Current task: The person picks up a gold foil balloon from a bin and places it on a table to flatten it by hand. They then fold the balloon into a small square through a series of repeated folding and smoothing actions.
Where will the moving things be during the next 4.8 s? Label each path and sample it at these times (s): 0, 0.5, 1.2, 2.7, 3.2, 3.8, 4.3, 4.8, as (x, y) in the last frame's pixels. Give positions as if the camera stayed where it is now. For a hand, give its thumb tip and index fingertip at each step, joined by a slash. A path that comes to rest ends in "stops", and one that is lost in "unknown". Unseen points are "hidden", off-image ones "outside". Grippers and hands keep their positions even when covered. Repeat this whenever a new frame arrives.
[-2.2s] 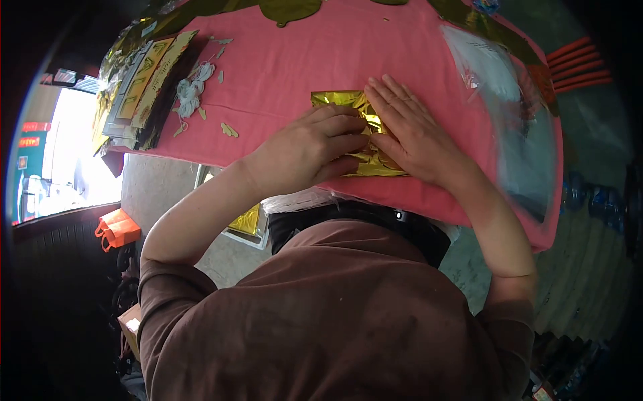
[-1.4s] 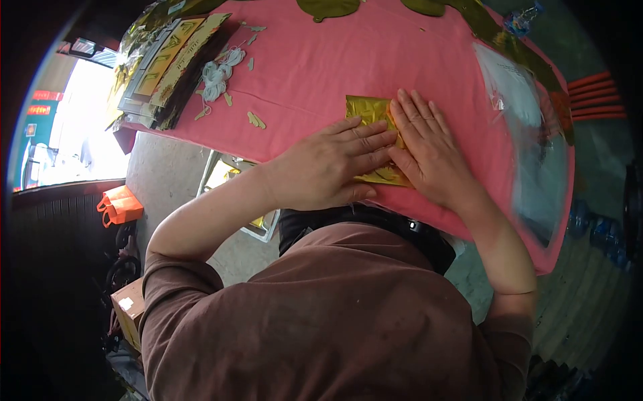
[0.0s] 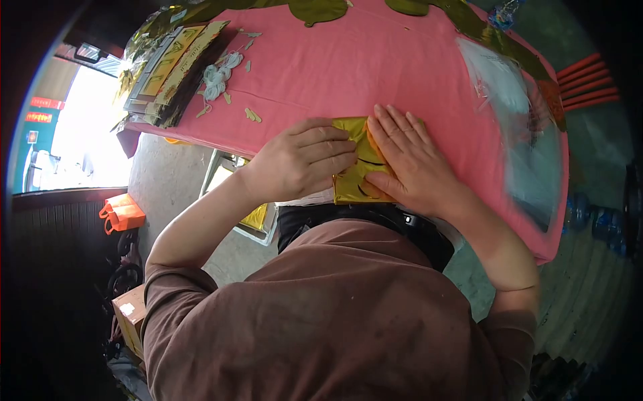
gold foil balloon: (372, 160) (372, 77) (383, 124) (372, 136) (369, 132) (370, 106) (373, 105) (375, 109)
left hand: (332, 181)/(355, 153) (325, 85)/(331, 88) (329, 115)/(352, 110) (333, 146)/(369, 87) (348, 103)/(364, 72) (358, 71)/(363, 52) (354, 70)/(357, 50) (356, 75)/(361, 37)
right hand: (368, 174)/(377, 117) (448, 93)/(420, 80) (430, 112)/(418, 93) (422, 121)/(412, 109) (421, 115)/(413, 106) (425, 103)/(418, 94) (418, 93)/(413, 93) (413, 92)/(416, 96)

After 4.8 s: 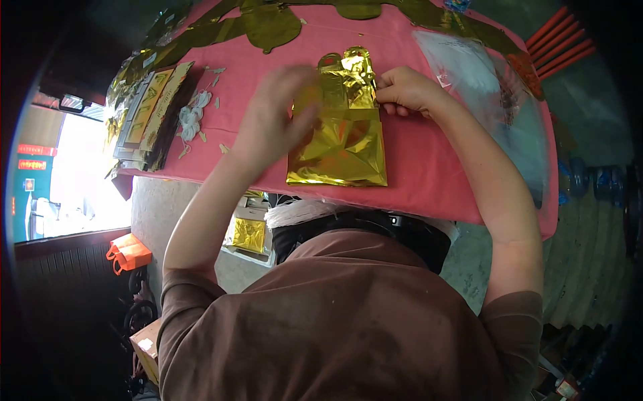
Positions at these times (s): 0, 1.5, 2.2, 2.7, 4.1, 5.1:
gold foil balloon: (340, 122) (337, 121) (337, 122) (334, 123) (327, 129) (334, 127)
left hand: (309, 96)/(305, 59) (350, 177)/(368, 143) (350, 174)/(369, 147) (351, 176)/(369, 147) (282, 139)/(285, 120) (298, 104)/(282, 104)
right hand: (373, 97)/(377, 100) (382, 135)/(383, 126) (380, 128)/(377, 105) (387, 115)/(384, 99) unknown

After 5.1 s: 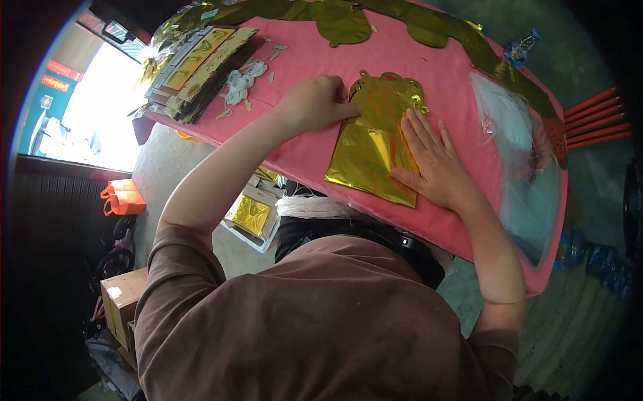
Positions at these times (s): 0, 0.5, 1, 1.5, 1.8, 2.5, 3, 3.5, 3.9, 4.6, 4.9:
gold foil balloon: (381, 138) (382, 138) (383, 133) (386, 129) (387, 129) (387, 161) (387, 162) (383, 160) stops
left hand: (355, 106)/(337, 100) (358, 106)/(350, 103) (354, 112)/(356, 108) (359, 110)/(357, 108) (359, 111)/(358, 109) (346, 122)/(357, 112) (345, 162)/(369, 152) (350, 165)/(369, 153) (349, 182)/(372, 152) (271, 42)/(316, 23) unknown

